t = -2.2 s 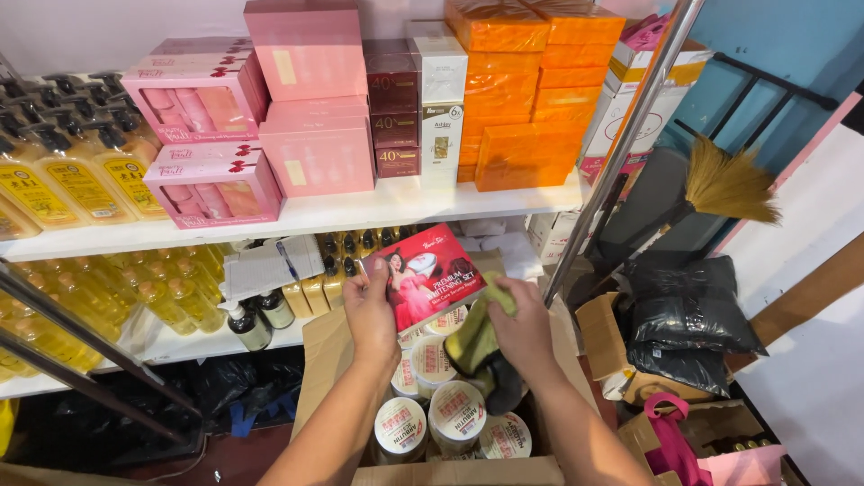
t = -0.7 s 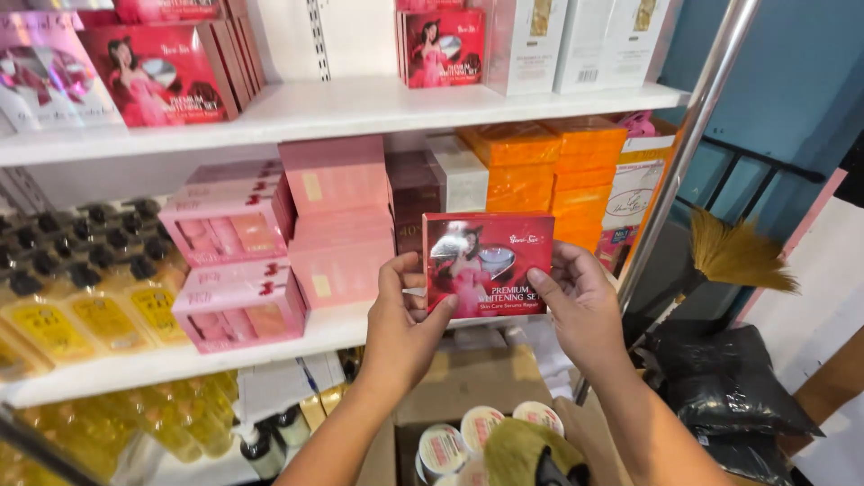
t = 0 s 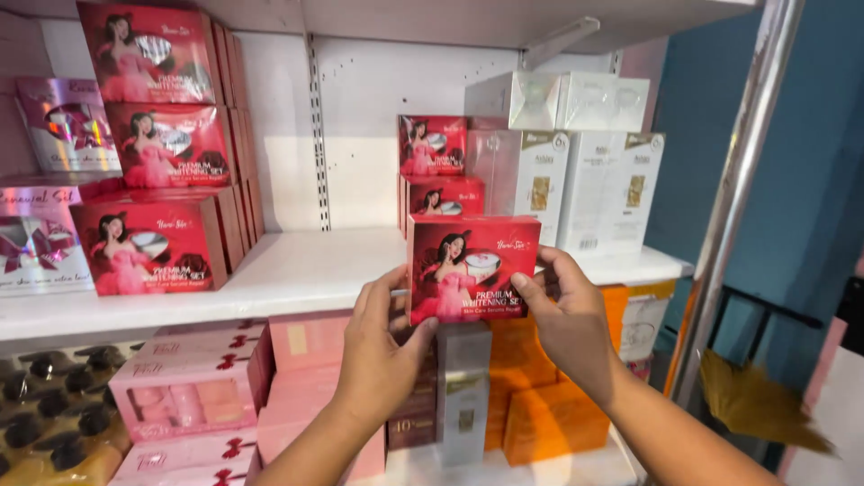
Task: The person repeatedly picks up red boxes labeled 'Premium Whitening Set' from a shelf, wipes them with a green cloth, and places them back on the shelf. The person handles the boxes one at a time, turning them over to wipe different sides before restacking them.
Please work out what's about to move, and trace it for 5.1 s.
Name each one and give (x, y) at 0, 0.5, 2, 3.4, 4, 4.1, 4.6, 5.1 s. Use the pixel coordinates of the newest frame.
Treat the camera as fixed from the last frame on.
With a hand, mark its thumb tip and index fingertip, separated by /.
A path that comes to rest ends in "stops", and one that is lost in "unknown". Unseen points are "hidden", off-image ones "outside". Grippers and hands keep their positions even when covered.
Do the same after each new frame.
red Premium Whitening Set box: (474, 270) (453, 170) (436, 142) (449, 140) stops
left hand: (431, 322)/(409, 266) (417, 198)/(397, 157) (425, 170)/(399, 158) (474, 223)/(468, 171) (534, 385)/(514, 322) (525, 396)/(500, 335) (416, 444)/(381, 371) (201, 422)/(158, 344)
right hand: (516, 278)/(520, 254) (485, 191)/(506, 138) (429, 170)/(440, 168) (478, 230)/(482, 194) (535, 382)/(555, 315) (532, 398)/(551, 324) (433, 443)/(447, 354) (224, 418)/(255, 325)

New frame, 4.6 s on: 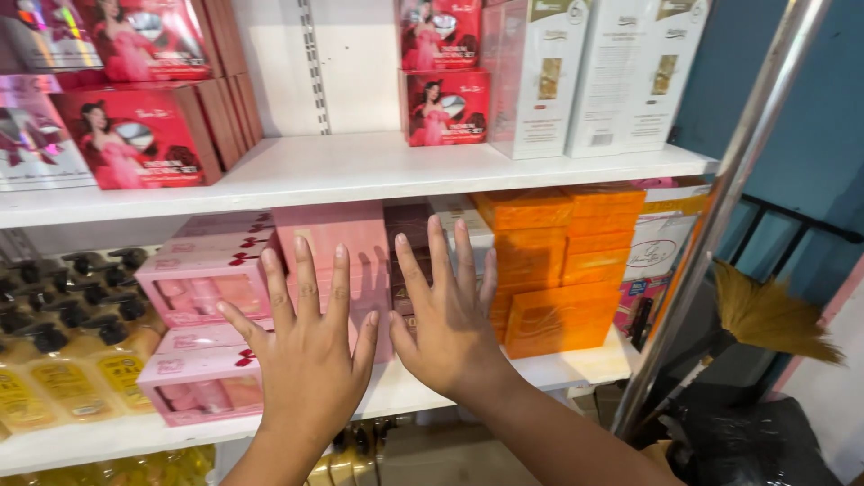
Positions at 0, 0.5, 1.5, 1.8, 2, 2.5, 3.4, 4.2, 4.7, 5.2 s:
red Premium Whitening Set box: (136, 138) (136, 138) (136, 138) (157, 136) (148, 133) (268, 210) (593, 454) (527, 426) (488, 469) (502, 473)
left hand: (373, 317)/(338, 251) (183, 289)/(134, 219) (111, 171)/(30, 80) (112, 178)/(48, 86) (101, 187)/(27, 95) (174, 256)/(116, 171) outside/(524, 431) (483, 435)/(501, 436) (443, 473)/(448, 479) outside/(449, 465)
right hand: (391, 319)/(405, 240) (204, 288)/(221, 206) (106, 165)/(66, 67) (140, 174)/(112, 82) (142, 169)/(100, 75) (240, 252)/(241, 157) outside/(658, 397) outside/(618, 406) outside outside

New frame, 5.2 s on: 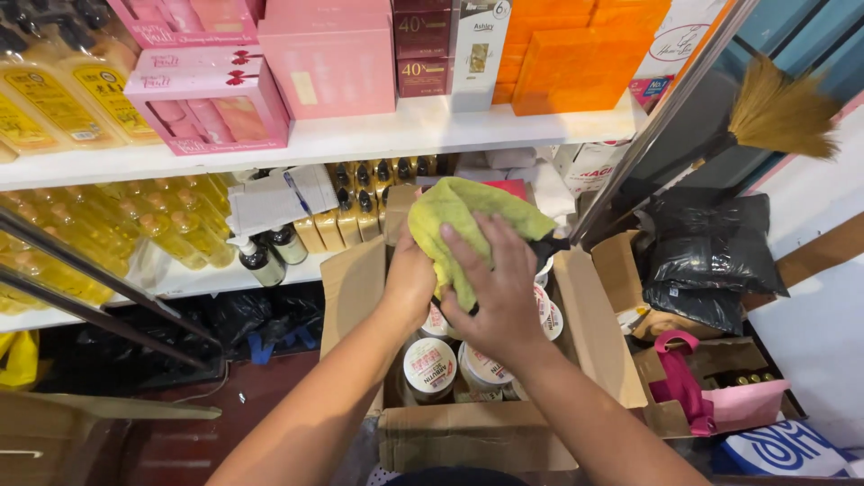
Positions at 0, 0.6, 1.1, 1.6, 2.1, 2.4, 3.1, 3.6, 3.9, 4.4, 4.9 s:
red Premium Whitening Set box: (473, 216) (461, 238) (472, 221) (447, 252) (447, 248) (447, 246) (436, 193) (445, 206) (449, 194) (485, 220) (464, 207)
green cloth with grey backing: (473, 229) (472, 205) (529, 252) (471, 233) (451, 227) (510, 240) (477, 255) (459, 223) (462, 211) (554, 238) (522, 194)
left hand: (433, 220)/(426, 197) (455, 238)/(452, 201) (431, 217)/(409, 180) (422, 212)/(461, 208) (412, 224)/(446, 215) (405, 214)/(443, 215) (413, 191)/(428, 157) (431, 199)/(459, 175) (422, 179)/(465, 166) (448, 181)/(464, 200) (453, 194)/(447, 199)
right hand: (456, 283)/(460, 222) (486, 243)/(483, 181) (520, 236)/(541, 185) (459, 279)/(476, 218) (416, 275)/(431, 215) (490, 217)/(502, 160) (473, 243)/(497, 199) (438, 235)/(472, 160) (428, 249)/(482, 158) (545, 224)/(559, 168) (461, 232)/(496, 175)

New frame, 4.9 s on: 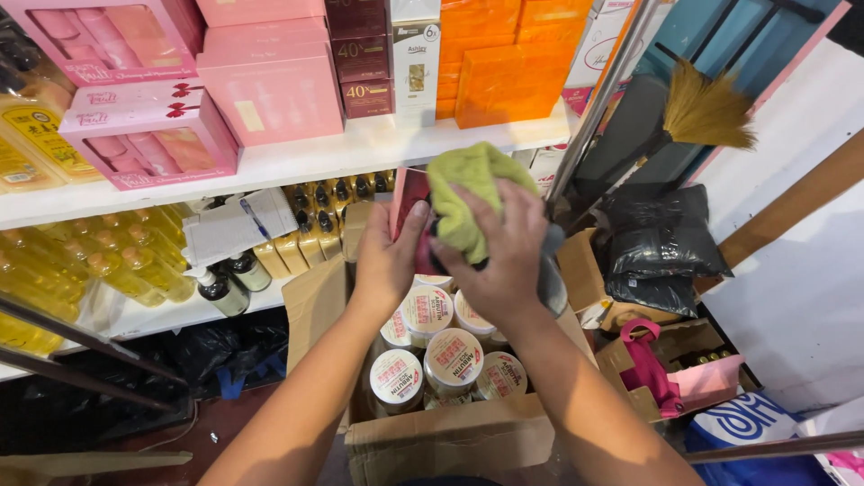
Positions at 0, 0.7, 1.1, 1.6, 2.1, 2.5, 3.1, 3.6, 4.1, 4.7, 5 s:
red Premium Whitening Set box: (432, 220) (391, 199) (412, 207) (457, 142) (421, 29) outside outside outside outside outside outside
green cloth with grey backing: (483, 203) (475, 296) (451, 310) (451, 310) (451, 310) (451, 310) hidden hidden hidden hidden hidden
left hand: (421, 209)/(415, 215) (340, 196)/(371, 196) (364, 198)/(379, 203) (427, 167)/(405, 127) (368, 92)/(322, 51) (320, 18)/outside outside outside outside outside outside
right hand: (430, 243)/(459, 187) (450, 247)/(478, 225) (482, 214)/(473, 201) (501, 164)/(509, 133) (477, 77)/(491, 46) outside outside outside outside outside outside

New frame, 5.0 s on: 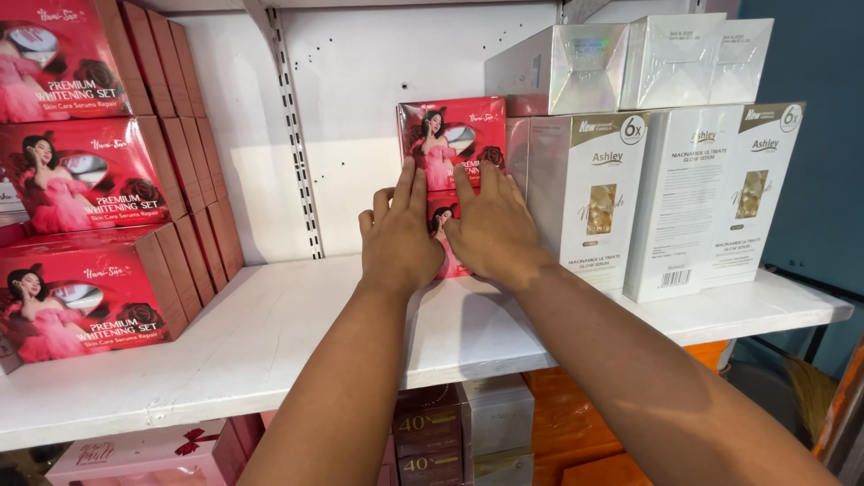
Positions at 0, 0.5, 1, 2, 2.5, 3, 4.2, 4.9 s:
red Premium Whitening Set box: (77, 300) (77, 300) (77, 300) (77, 300) (77, 300) (77, 300) (169, 363) outside
left hand: (433, 237)/(417, 173) (440, 234)/(422, 163) (545, 370)/(506, 258) outside outside outside outside outside
right hand: (446, 221)/(461, 165) (487, 241)/(490, 169) (567, 375)/(621, 252) outside/(107, 466) outside outside (12, 472)/outside outside

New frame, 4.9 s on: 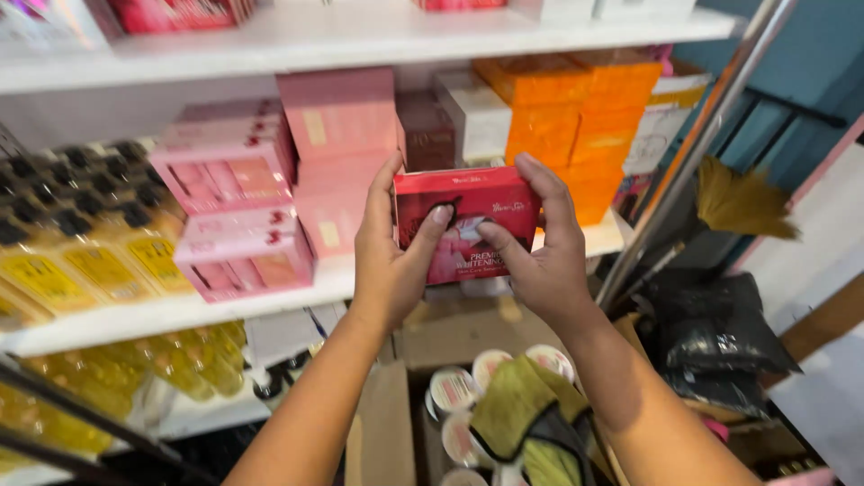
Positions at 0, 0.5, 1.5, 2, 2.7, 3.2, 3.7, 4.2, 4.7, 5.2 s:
red Premium Whitening Set box: (466, 227) (539, 305) (538, 339) (528, 330) (519, 354) (558, 346) (552, 352) (552, 350) (538, 382) (530, 382)
green cloth with grey backing: (531, 418) (531, 418) (531, 418) (538, 426) (560, 347) (550, 320) (579, 342) (596, 342) (547, 333) (540, 339)
left hand: (443, 211)/(400, 152) (515, 285)/(478, 253) (500, 319)/(507, 307) (500, 319)/(513, 321) (486, 344)/(496, 346) (547, 341)/(534, 317) (526, 334)/(520, 315) (542, 333)/(502, 326) (537, 354)/(558, 339) (524, 358)/(549, 348)
right hand: (484, 227)/(522, 163) (582, 289)/(609, 238) (594, 362)/(616, 300) (590, 411)/(593, 321) (643, 370)/(633, 335) (621, 347)/(607, 306) (619, 322)/(599, 314) (613, 352)/(612, 314) (582, 354)/(557, 332) (569, 328)/(548, 316)

